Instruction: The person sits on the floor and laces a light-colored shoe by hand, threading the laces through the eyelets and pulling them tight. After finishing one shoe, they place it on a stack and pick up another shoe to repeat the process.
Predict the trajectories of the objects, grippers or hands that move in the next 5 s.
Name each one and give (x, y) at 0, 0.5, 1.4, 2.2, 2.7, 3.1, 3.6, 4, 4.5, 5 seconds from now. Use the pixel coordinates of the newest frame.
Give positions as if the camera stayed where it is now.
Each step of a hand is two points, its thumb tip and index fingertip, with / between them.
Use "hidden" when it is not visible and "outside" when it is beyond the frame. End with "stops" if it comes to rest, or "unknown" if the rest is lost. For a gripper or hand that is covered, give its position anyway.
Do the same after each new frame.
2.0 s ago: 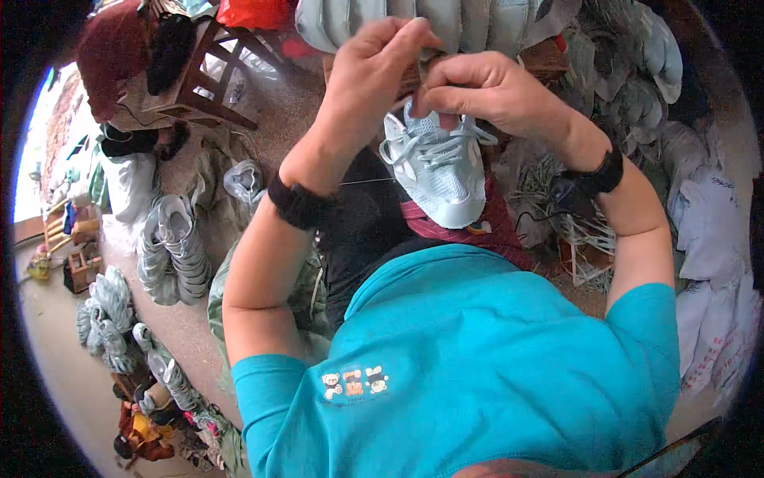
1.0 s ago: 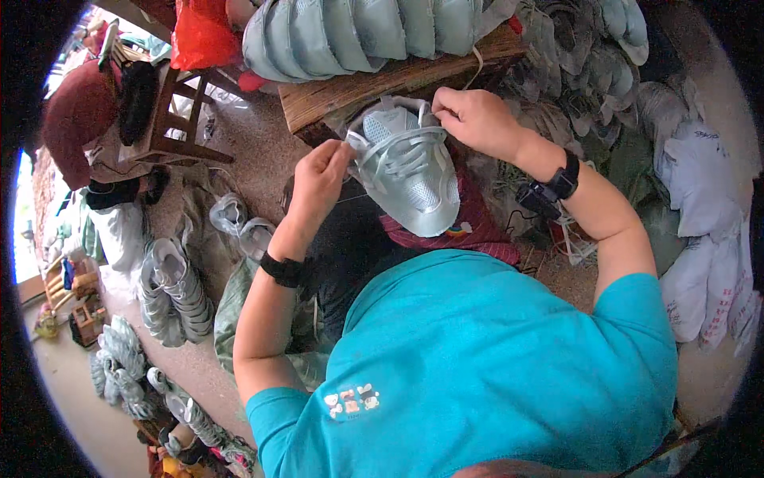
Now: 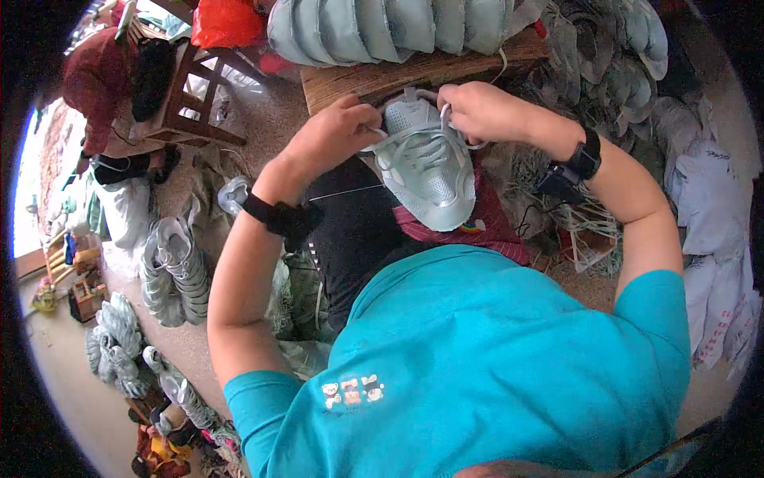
pale blue sneaker upper: (426, 163) (438, 173) (435, 158) (423, 157) (425, 166) (451, 234) stops
pale blue sneaker upper: hidden hidden hidden (192, 200) (245, 189) (325, 117) (427, 146) (437, 148) (401, 146) (397, 152)
pale blue shoelace: (421, 141) (444, 132) (420, 154) (420, 154) (420, 154) (420, 154) hidden hidden hidden hidden
left hand: (374, 133)/(373, 123) (432, 134)/(424, 130) (328, 234)/(327, 222) (172, 249)/(178, 246) (187, 234)/(188, 219) (353, 207)/(328, 165) (393, 134)/(359, 94) (429, 134)/(405, 85) (383, 123)/(361, 92) (382, 128)/(353, 93)
right hand: (456, 115)/(445, 107) (457, 120)/(454, 110) (462, 111)/(452, 98) (457, 108)/(457, 101) (395, 125)/(396, 113) (352, 57)/(325, 72) (445, 71)/(431, 83) (449, 78)/(439, 65) (438, 141)/(448, 105) (556, 176)/(559, 175)

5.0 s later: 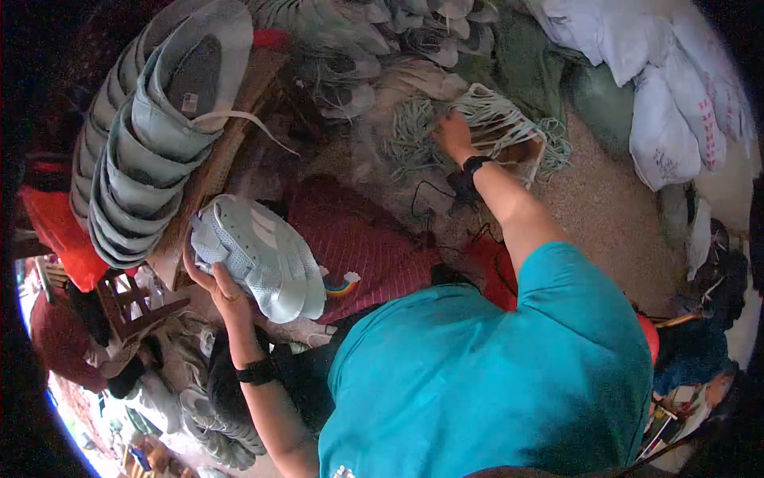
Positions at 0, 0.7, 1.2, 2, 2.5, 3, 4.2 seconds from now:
pale blue shoelace: hidden (324, 265) (278, 283) (260, 255) stops
left hand: (212, 262)/(183, 247) (316, 305)/(328, 300) (293, 300)/(295, 295) (268, 274)/(249, 263) stops
right hand: (435, 127)/(438, 122) (344, 239)/(336, 234) (289, 267)/(258, 264) (267, 255)/(266, 245) (269, 257)/(263, 249) (273, 253)/(265, 245) (263, 259)/(258, 250)

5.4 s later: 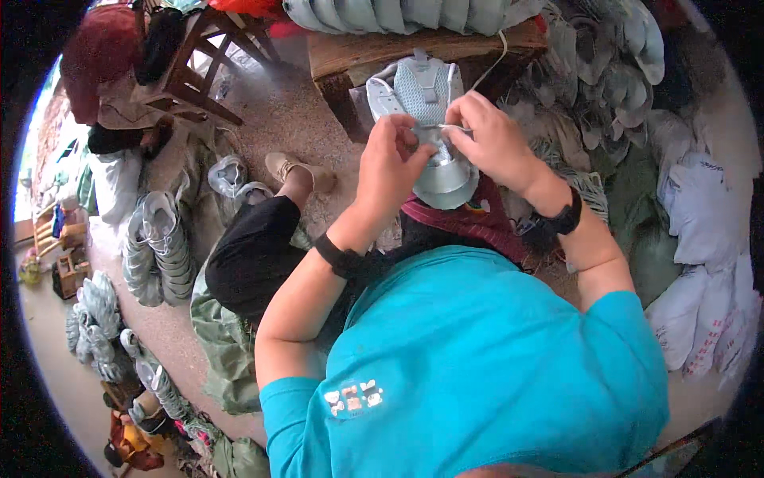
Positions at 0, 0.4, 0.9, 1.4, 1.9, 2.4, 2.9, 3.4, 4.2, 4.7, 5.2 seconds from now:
pale blue shoelace: (439, 129) (434, 138) (429, 129) (401, 126) (419, 126) (437, 127) stops
left hand: (429, 150)/(411, 124) (431, 151)/(411, 123) (418, 130)/(412, 124) (157, 208)/(156, 207) (199, 191)/(203, 182) (395, 125)/(399, 133) (403, 130)/(406, 148) (405, 128)/(406, 145) (402, 133)/(399, 116) (418, 111)/(406, 113) (409, 121)/(401, 118)
right hand: (450, 126)/(455, 115) (436, 130)/(441, 121) (437, 127)/(440, 120) (499, 142)/(497, 142) (561, 140)/(553, 134) (578, 168)/(573, 164) (470, 116)/(465, 122) (453, 126)/(460, 132) (468, 125)/(450, 105) (459, 126)/(445, 103) (456, 129)/(453, 107)

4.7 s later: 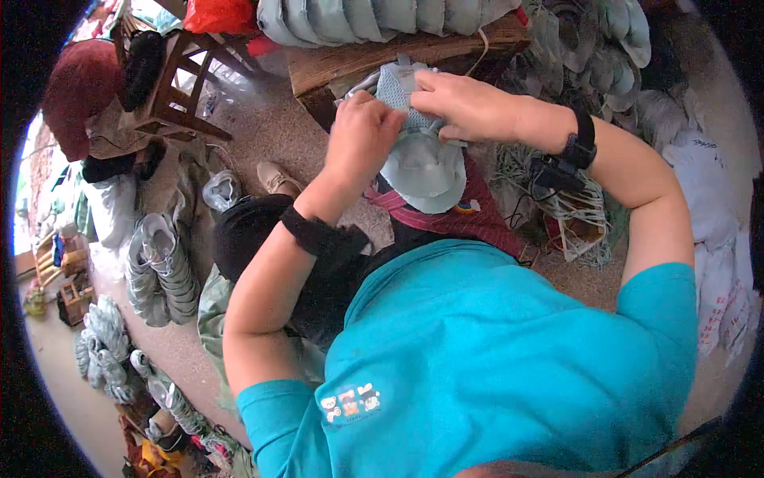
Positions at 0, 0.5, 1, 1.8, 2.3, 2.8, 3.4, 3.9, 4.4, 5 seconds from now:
pale blue shoelace: (421, 134) (422, 133) (410, 131) (426, 63) (420, 48) (350, 37) (419, 114) (422, 120) (419, 121) (400, 124)
left hand: (402, 119)/(391, 121) (394, 129)/(386, 126) (393, 67)/(392, 71) (392, 56)/(429, 71) (340, 3)/(397, 24) (194, 51)/(217, 42) (382, 140)/(380, 127) (393, 143)/(388, 128) (247, 133)/(261, 137) (214, 143)/(219, 132)
right hand: (445, 130)/(428, 108) (441, 133)/(436, 112) (420, 115)/(429, 107) outside outside (426, 20)/(403, 23) (636, 33)/(628, 25) (637, 73)/(633, 68) (676, 92)/(674, 87) (507, 92)/(499, 78)

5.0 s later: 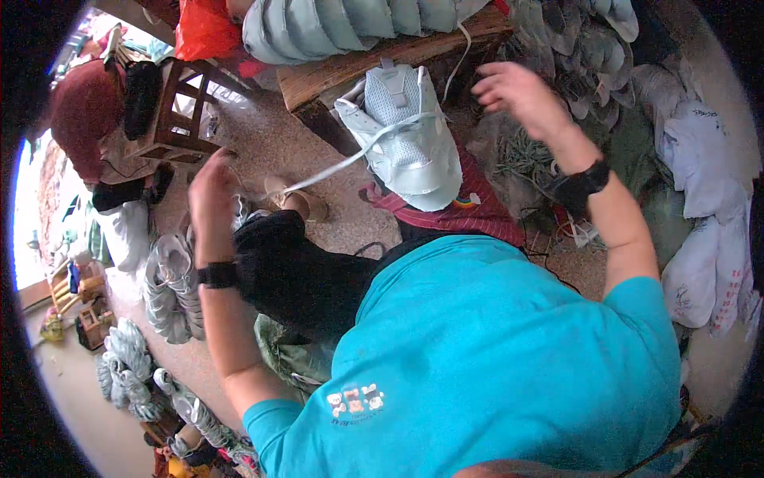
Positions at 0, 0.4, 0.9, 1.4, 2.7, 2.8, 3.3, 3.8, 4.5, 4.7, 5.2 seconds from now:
left hand: (218, 163)/(222, 152) (364, 129)/(372, 127) (357, 136)/(366, 141) (376, 135)/(377, 146) (386, 88)/(389, 100) (385, 76)/(391, 85) (383, 61)/(406, 72) (208, 116)/(214, 102) (274, 138)/(273, 127) (369, 136)/(367, 124) (381, 142)/(379, 129)
right hand: (495, 83)/(487, 70) (433, 113)/(435, 119) (430, 126)/(427, 112) (439, 114)/(418, 99) (437, 120)/(430, 99) (430, 118)/(434, 100) (384, 45)/(381, 59) (458, 10)/(454, 24) (504, 64)/(497, 58) (427, 117)/(417, 104) (427, 123)/(417, 110)

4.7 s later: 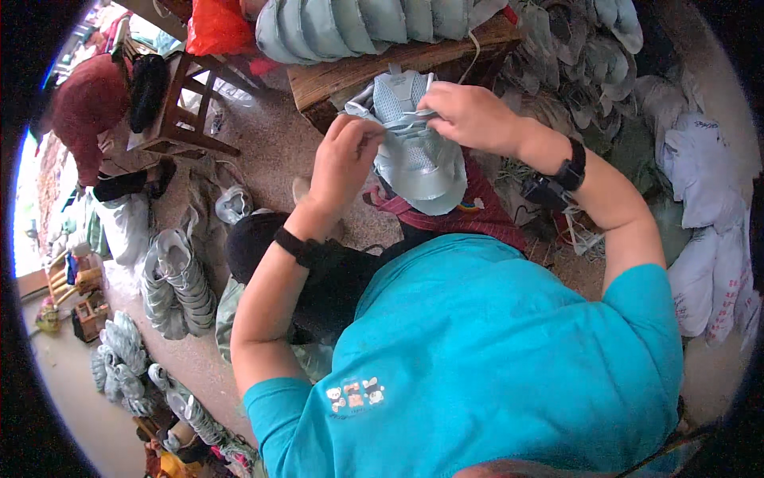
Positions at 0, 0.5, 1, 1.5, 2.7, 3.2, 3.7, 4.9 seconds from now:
pale blue shoelace: (406, 122) (409, 130) (408, 125) (390, 132) (402, 124) stops
left hand: (377, 139)/(376, 127) (389, 146)/(388, 133) (376, 148)/(373, 135) (318, 130)/(326, 120) (156, 172)/(160, 170) (136, 184)/(138, 180) (361, 125)/(364, 128) (369, 126)/(372, 111)
right hand: (435, 123)/(425, 110) (434, 129)/(426, 116) (441, 119)/(425, 109) (425, 121)/(416, 113) (527, 62)/(515, 60) (657, 48)/(654, 41) (437, 104)/(437, 112) (449, 107)/(433, 90)

